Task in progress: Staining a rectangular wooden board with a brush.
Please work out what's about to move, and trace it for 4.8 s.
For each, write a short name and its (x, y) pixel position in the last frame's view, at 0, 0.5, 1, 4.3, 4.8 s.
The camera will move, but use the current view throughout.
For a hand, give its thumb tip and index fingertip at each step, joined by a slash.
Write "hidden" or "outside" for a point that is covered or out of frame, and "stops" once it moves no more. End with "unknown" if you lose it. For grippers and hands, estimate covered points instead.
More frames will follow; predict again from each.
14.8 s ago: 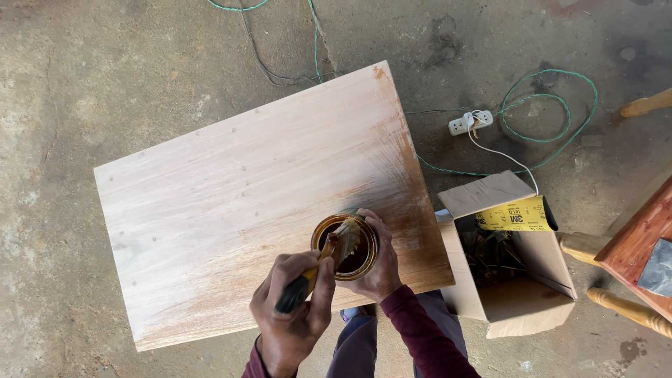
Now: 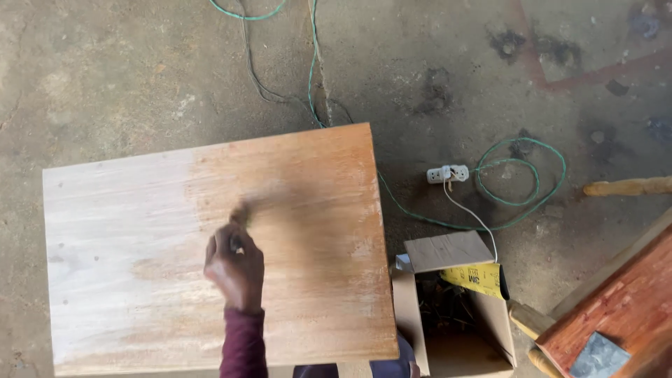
paintbrush with black and yellow handle: (239, 222) (368, 166) (356, 214) (367, 186) (391, 363)
left hand: (247, 230)/(250, 230) (371, 193)/(375, 172) (355, 215)/(359, 214) (367, 188)/(365, 175) (374, 355)/(384, 351)

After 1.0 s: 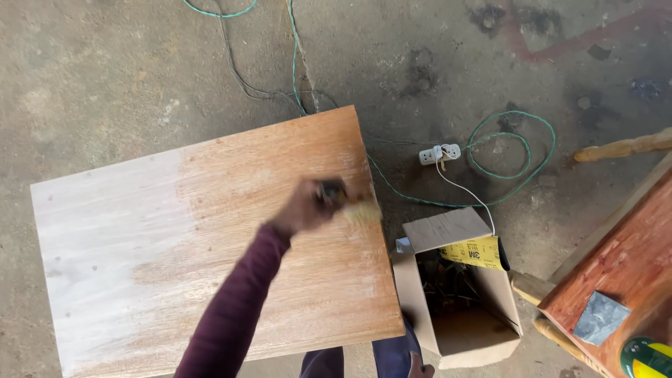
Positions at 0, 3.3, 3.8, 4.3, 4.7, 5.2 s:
paintbrush with black and yellow handle: (349, 201) (357, 171) (394, 343) (370, 316) (259, 313) (257, 308)
green and yellow can of wood stain: (651, 361) hidden hidden outside outside outside
left hand: (348, 202)/(352, 200) (358, 174)/(355, 161) (376, 338)/(386, 332) (366, 320)/(366, 314) (269, 322)/(266, 315) (255, 315)/(251, 314)

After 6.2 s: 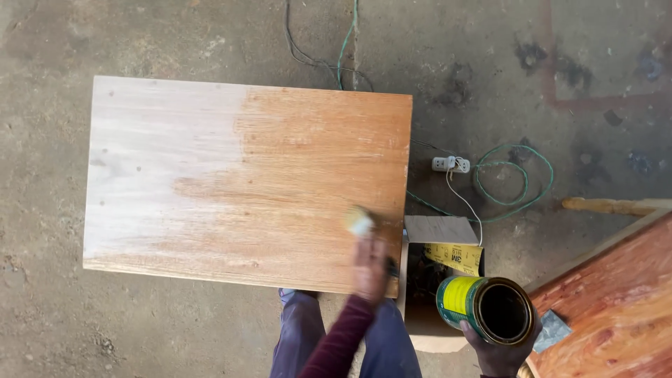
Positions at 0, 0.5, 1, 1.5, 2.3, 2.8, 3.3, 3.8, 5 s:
paintbrush with black and yellow handle: (371, 239) (291, 208) (306, 199) (355, 180) (317, 120) (369, 154) (382, 131) (232, 182) outside
green and yellow can of wood stain: (486, 307) (480, 292) (483, 284) (477, 287) (481, 274) (483, 306) (478, 314) (472, 322) outside
left hand: (376, 255)/(381, 236) (303, 223)/(305, 217) (306, 204)/(304, 200) (343, 182)/(345, 174) (315, 123)/(314, 121) (369, 174)/(378, 155) (380, 127)/(385, 122) (224, 183)/(225, 179) outside
right hand: (463, 323)/(524, 304) (462, 312)/(517, 291) (464, 304)/(517, 276) (459, 298)/(492, 281) (463, 290)/(505, 257) (466, 323)/(510, 292) unknown

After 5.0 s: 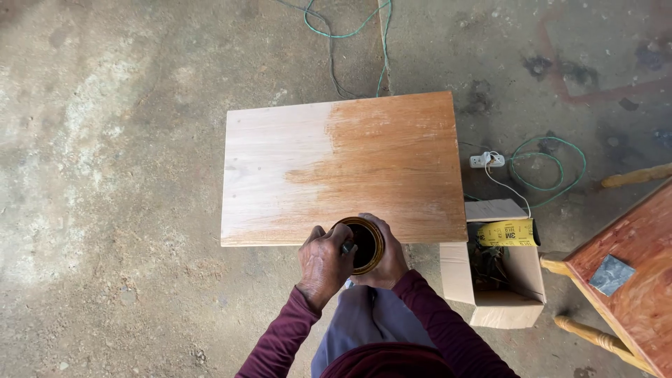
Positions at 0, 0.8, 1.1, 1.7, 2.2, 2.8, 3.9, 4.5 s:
paintbrush with black and yellow handle: (348, 247) (354, 254) (338, 239) (285, 204) (276, 197) (260, 198) (262, 176) (300, 218)
green and yellow can of wood stain: (359, 245) (359, 248) (350, 239) (309, 217) (304, 214) (306, 204) (308, 200) (390, 195)
left hand: (355, 248)/(349, 237) (362, 246)/(354, 247) (344, 230)/(336, 233) (291, 197)/(284, 200) (282, 188)/(276, 192) (266, 189)/(257, 191) (266, 170)/(261, 173) (308, 229)/(300, 212)
right hand: (349, 276)/(367, 215) (358, 278)/(368, 222) (343, 268)/(359, 214) (297, 243)/(324, 195) (291, 237)/(319, 193) (293, 224)/(326, 184) (295, 222)/(324, 181) (377, 215)/(415, 178)

